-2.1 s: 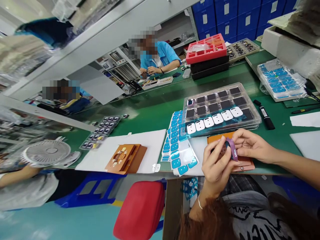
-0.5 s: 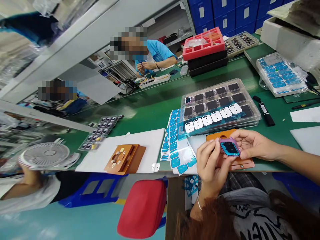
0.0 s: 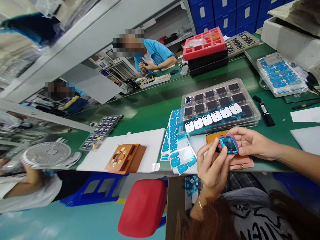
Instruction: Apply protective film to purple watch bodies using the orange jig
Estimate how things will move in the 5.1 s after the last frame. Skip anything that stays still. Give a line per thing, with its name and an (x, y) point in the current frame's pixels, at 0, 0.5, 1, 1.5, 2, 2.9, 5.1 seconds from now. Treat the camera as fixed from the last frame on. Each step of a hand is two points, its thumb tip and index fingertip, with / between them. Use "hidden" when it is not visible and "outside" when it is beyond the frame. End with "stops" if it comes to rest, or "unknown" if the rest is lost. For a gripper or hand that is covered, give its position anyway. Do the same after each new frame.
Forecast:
purple watch body: (229, 144) (229, 141) (230, 139) (231, 149) (223, 152) (222, 152) (161, 102)
white film backing piece: hidden hidden hidden (229, 147) (227, 155) (228, 157) (237, 138)
left hand: (227, 154)/(228, 150) (231, 153)/(226, 145) (232, 155)/(224, 144) (232, 155)/(222, 135) (221, 159)/(227, 140) (224, 157)/(231, 149) (164, 99)/(162, 100)
right hand: (238, 154)/(226, 139) (235, 143)/(222, 138) (234, 142)/(221, 138) (236, 152)/(224, 151) (232, 160)/(227, 156) (228, 156)/(233, 158) (236, 138)/(234, 135)

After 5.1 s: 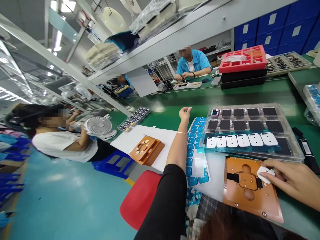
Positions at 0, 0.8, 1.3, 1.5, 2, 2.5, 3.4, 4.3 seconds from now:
purple watch body: (190, 109) (192, 120) stops
blue film strip with white pieces: (239, 141) (239, 141) (244, 152) (243, 148) (265, 162) (266, 157) (253, 174) (191, 159)
white film backing piece: (265, 175) (262, 169) hidden hidden hidden hidden hidden hidden
film piece with white backing: (211, 142) (211, 142) (213, 151) (213, 147) (238, 158) (241, 163) (249, 152) (248, 174)
left hand: (192, 106)/(190, 106) (210, 140)/(206, 132) (211, 152)/(203, 152) (210, 148)/(204, 147) (230, 166)/(222, 158) (236, 174)/(221, 165) (214, 167)/(201, 159) (170, 157)/(166, 153)
right hand: (264, 174)/(261, 169) (264, 182)/(263, 185) (239, 167)/(236, 162) (242, 158)/(239, 155) (240, 175)/(237, 162) (239, 178)/(235, 165) (253, 156)/(252, 147) (250, 176)/(253, 177)

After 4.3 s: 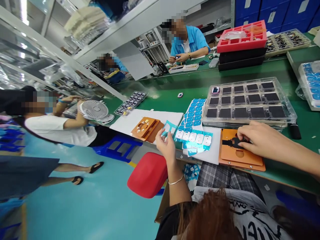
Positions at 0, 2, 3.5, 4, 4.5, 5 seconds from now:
purple watch body: (215, 90) (215, 90) (217, 90) (215, 90) (242, 133) (235, 149)
blue film strip with white pieces: (189, 136) (165, 116) stops
left hand: (170, 132)/(165, 129) (210, 95)/(210, 91) (216, 95)/(220, 91) (216, 95)/(217, 89) (244, 158)/(240, 141) (202, 175)/(204, 174)
right hand: (240, 142)/(243, 142) (240, 147)/(239, 148) unknown

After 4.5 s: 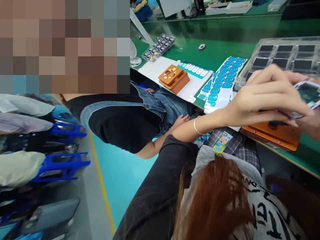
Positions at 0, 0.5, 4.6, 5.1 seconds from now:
purple watch body: (306, 95) (285, 111) hidden (276, 117)
left hand: (295, 123)/(290, 108) (222, 132)/(224, 131) (183, 58)/(184, 54) unknown
right hand: (307, 98)/(304, 90) (288, 112)/(300, 108) (242, 125)/(235, 101) (272, 122)/(280, 117)

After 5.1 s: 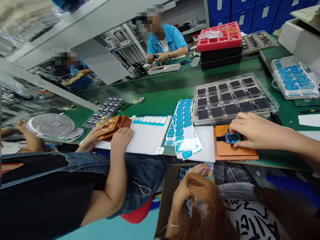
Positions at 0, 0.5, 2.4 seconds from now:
purple watch body: (233, 138) (233, 147) (200, 148)
film piece with white backing: hidden (234, 146) (245, 130)
right hand: (233, 143)/(235, 136) (242, 142)/(230, 138) (248, 129)/(252, 128)

